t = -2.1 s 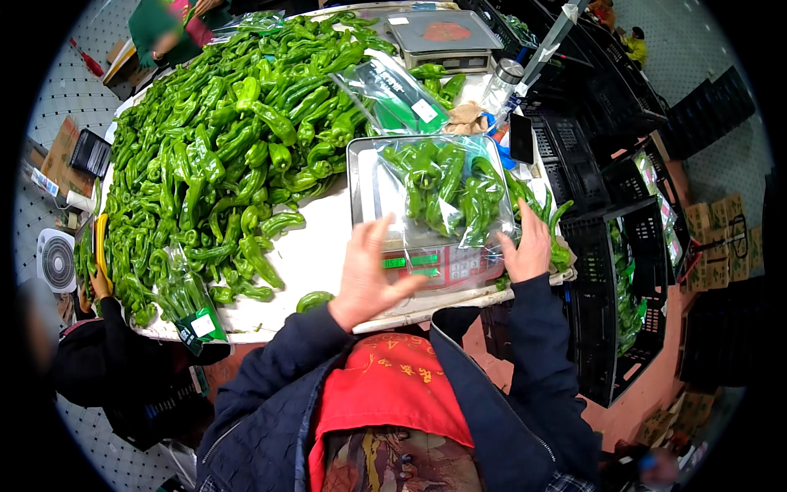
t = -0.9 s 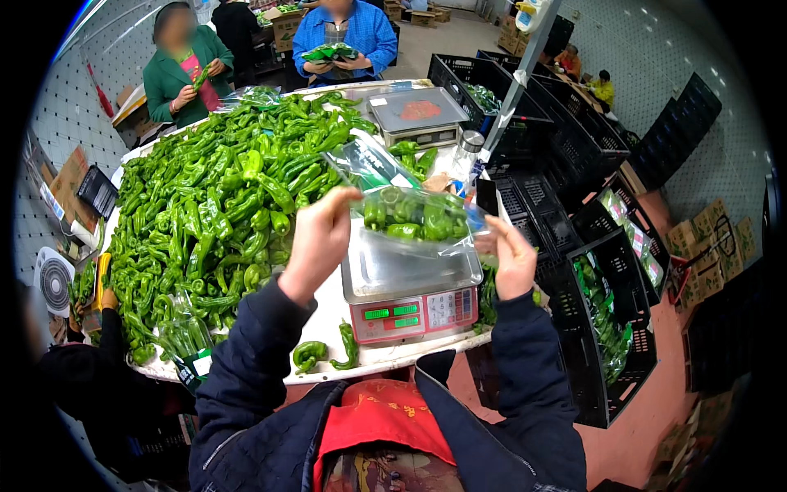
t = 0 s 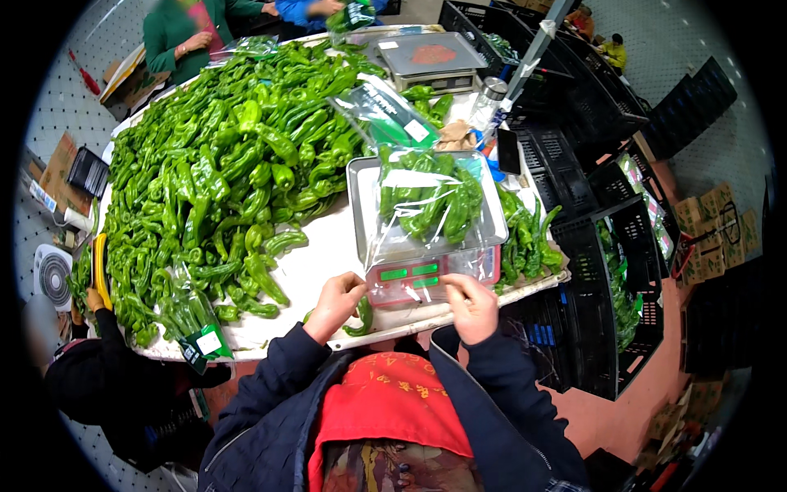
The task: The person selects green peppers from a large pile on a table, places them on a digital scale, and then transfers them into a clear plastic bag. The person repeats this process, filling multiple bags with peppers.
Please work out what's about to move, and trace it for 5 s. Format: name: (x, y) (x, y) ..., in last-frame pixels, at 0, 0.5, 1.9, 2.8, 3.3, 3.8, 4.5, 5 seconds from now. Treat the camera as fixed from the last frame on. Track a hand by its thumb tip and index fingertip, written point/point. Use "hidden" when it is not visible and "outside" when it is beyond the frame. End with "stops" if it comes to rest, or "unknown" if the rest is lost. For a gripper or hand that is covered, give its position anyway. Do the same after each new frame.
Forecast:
clear bag of green peppers with green header: (428, 203) (423, 202) (429, 205) (430, 202) (437, 192) (430, 191) (441, 210) (484, 211)
left hand: (365, 287)/(367, 291) (363, 294)/(370, 297) (373, 276)/(405, 261) (378, 207)/(370, 219) (393, 207)/(397, 188) (465, 243)/(480, 222) (405, 206)/(381, 178) (417, 271)/(394, 210)
right hand: (450, 288)/(447, 279) (371, 291)/(374, 284) (480, 272)/(476, 244) (482, 219)/(486, 235) (558, 291)/(551, 313) (490, 266)/(505, 238) (483, 234)/(472, 215) (507, 265)/(527, 208)

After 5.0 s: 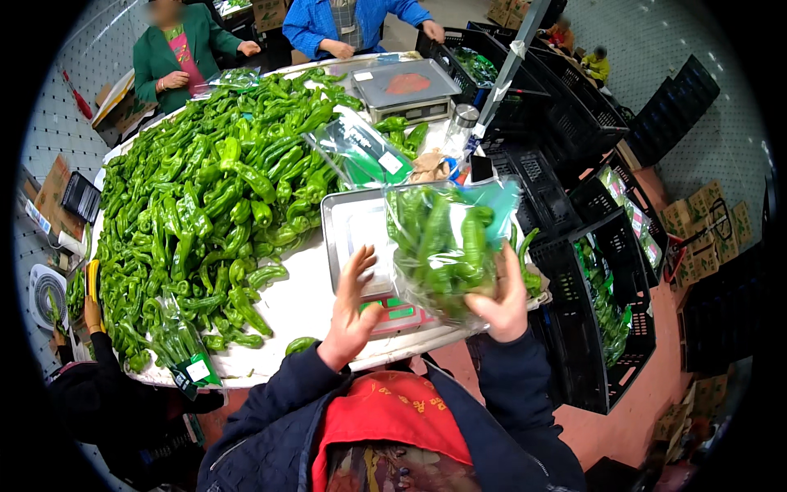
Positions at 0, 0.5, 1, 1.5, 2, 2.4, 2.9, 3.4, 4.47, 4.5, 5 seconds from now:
clear bag of green peppers with green header: (448, 246) (383, 304) (402, 305) (473, 294) (520, 303) (524, 304) (618, 314) (589, 326) hidden hidden hidden
curled green pepper: (301, 347) (301, 347) (301, 347) hidden hidden hidden hidden hidden (305, 349) (304, 346) (293, 318)
left hand: (382, 307)/(361, 248) (341, 289)/(371, 291) (362, 287)/(387, 292) (414, 249)/(454, 267) (474, 271)/(494, 281) (471, 266)/(489, 283) (490, 294)/(501, 312) (474, 298)/(482, 312) (313, 361)/(304, 334) (312, 359)/(302, 332) (212, 336)/(195, 323)
right hand: (473, 297)/(495, 238) (463, 300)/(476, 273) (452, 318)/(440, 305) (506, 319)/(497, 299) (549, 332)/(544, 312) (549, 341)/(549, 321) (627, 345)/(629, 336) (588, 331)/(593, 332) (327, 353)/(316, 331) (325, 353)/(314, 330) (293, 313)/(287, 298)

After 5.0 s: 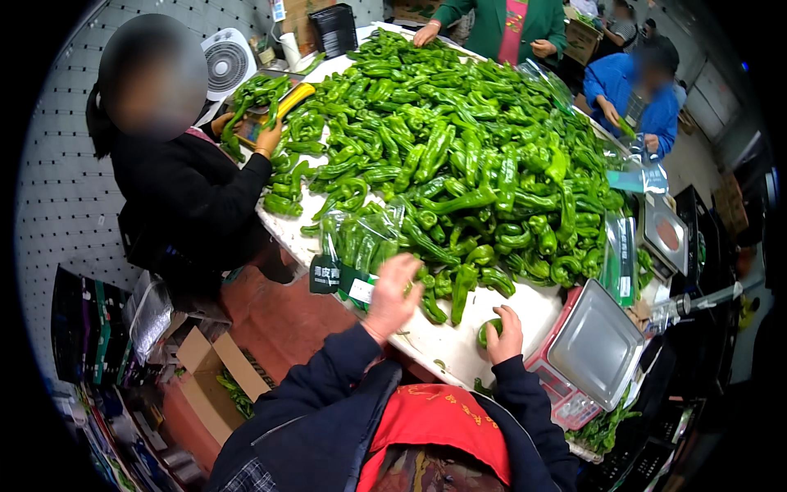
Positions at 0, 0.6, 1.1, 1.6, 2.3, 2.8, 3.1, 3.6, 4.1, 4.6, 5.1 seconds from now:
second clear bag of green peppers with green header: (357, 252) (361, 260) (396, 262) (438, 301) (473, 295) (573, 350) (613, 402) (625, 490) outside outside outside
left hand: (420, 285)/(419, 262) (339, 251)/(342, 255) (354, 282)/(366, 258) (445, 217)/(461, 213) (439, 250)/(461, 256) (519, 327)/(532, 325) (587, 372)/(587, 376) (621, 460)/(623, 448) (606, 443)/(597, 450) (586, 433)/(578, 438) (556, 420)/(549, 427)
right hand: (487, 326)/(494, 311) (382, 288)/(390, 275) (436, 308)/(438, 267) (489, 332)/(484, 285) (482, 361)/(481, 333) (553, 387)/(551, 366) (580, 429)/(586, 408) outside outside outside outside

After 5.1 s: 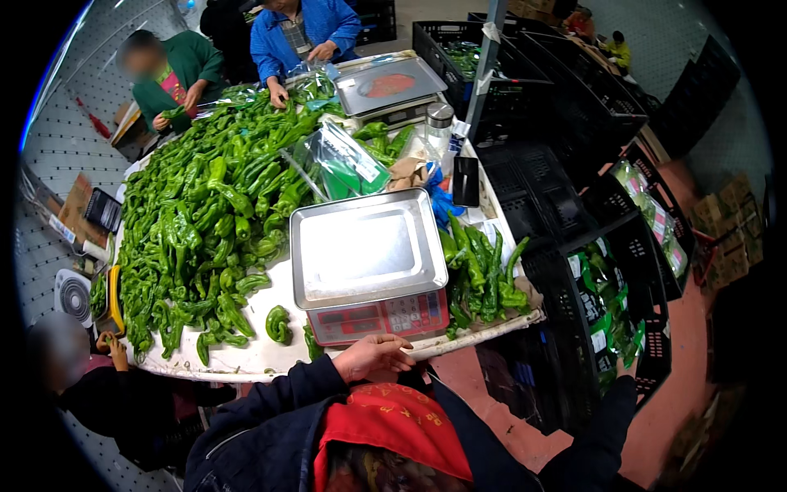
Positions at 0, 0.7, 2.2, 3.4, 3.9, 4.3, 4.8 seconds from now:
second clear bag of green peppers with green header: (628, 341) (623, 318) hidden hidden hidden hidden hidden
curled green pepper: (279, 325) (279, 325) (253, 308) (256, 306) (254, 303) (249, 308) (249, 308)
clear plastic bag with blue-green header: (338, 164) (338, 164) (341, 160) (350, 144) (324, 137) (272, 252) (272, 300)
stack of clear bags with green headers: (341, 166) (341, 166) (341, 166) (348, 163) (320, 160) (282, 193) (282, 193)
left hand: (399, 340)/(410, 348) (380, 336)/(391, 341) (272, 328)/(273, 317) (272, 326)/(272, 319) (275, 325)/(270, 313) (266, 302)/(252, 276) (246, 308)/(253, 304)
right hand: (617, 358)/(635, 353) (624, 333)/(631, 327) (347, 182)/(356, 169) (371, 145)/(368, 149) (347, 125)/(339, 125) (270, 286)/(260, 283) (280, 247)/(275, 236)

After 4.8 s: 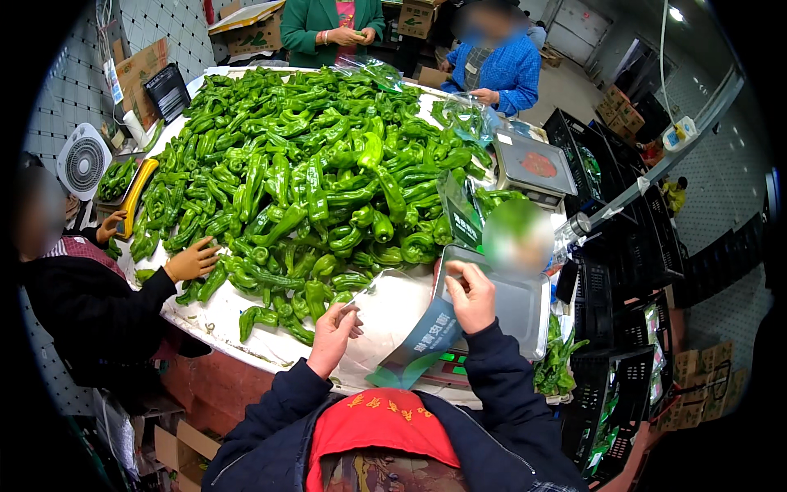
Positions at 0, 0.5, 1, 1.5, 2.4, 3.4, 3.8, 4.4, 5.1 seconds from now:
clear plastic bag with blue-green header: (412, 326) (412, 324) (399, 325) (400, 329) (408, 348) (333, 325) (277, 312) (262, 373) (224, 369)
left hand: (353, 313)/(357, 310) (368, 321)/(394, 310) (372, 341)/(370, 315) (348, 333)/(357, 324) (360, 344)/(364, 347) (328, 351)/(324, 354) (279, 354)/(277, 356) (237, 388)/(231, 386) (201, 383)/(208, 386)
right hand: (450, 281)/(448, 267) (377, 343)/(382, 331) (382, 332)/(369, 335) (380, 336)/(378, 318) (372, 351)/(372, 357) (347, 389)/(337, 378) (314, 390)/(294, 363) (298, 408)/(271, 388) (262, 322)/(248, 310)

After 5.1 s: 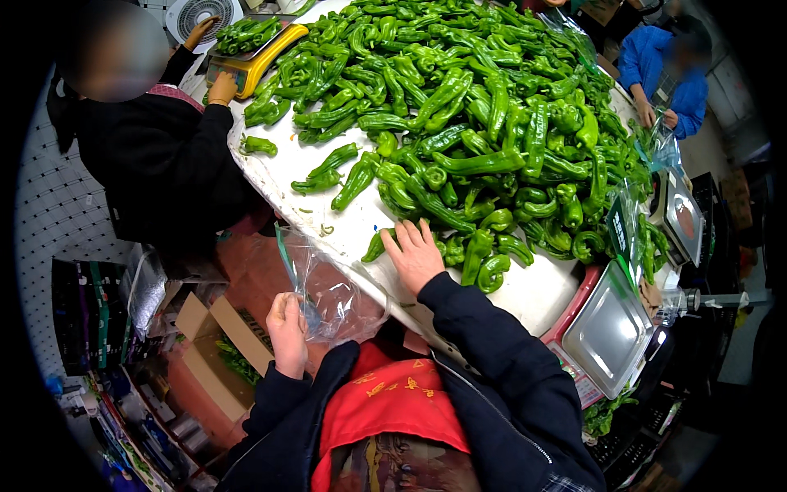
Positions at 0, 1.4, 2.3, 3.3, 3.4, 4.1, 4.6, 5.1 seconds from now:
clear plastic bag with blue-green header: (330, 289) (366, 273) (337, 299) (361, 260) (363, 260) (378, 263) (370, 257) (368, 255)
bent green pepper: (382, 242) (401, 288) (351, 305) (379, 277) (378, 272) (407, 280) (382, 263) (386, 253)
short wrinkled green pepper: (440, 280) (440, 280) (440, 280) (440, 280) (445, 281) (481, 286) (416, 298) (384, 270)
left hand: (293, 296)/(301, 302) (390, 309)/(394, 288) (380, 319)/(390, 299) (332, 265)/(352, 263) (329, 259)/(350, 257) (387, 263)/(399, 255) (395, 274)/(398, 264) (404, 290)/(407, 279)
right hand: (398, 251)/(388, 231) (395, 319)/(398, 289) (386, 324)/(373, 300) (447, 259)/(440, 243) (434, 277)/(414, 254) (496, 282)/(498, 280) (429, 301)/(428, 293) (400, 279)/(405, 262)

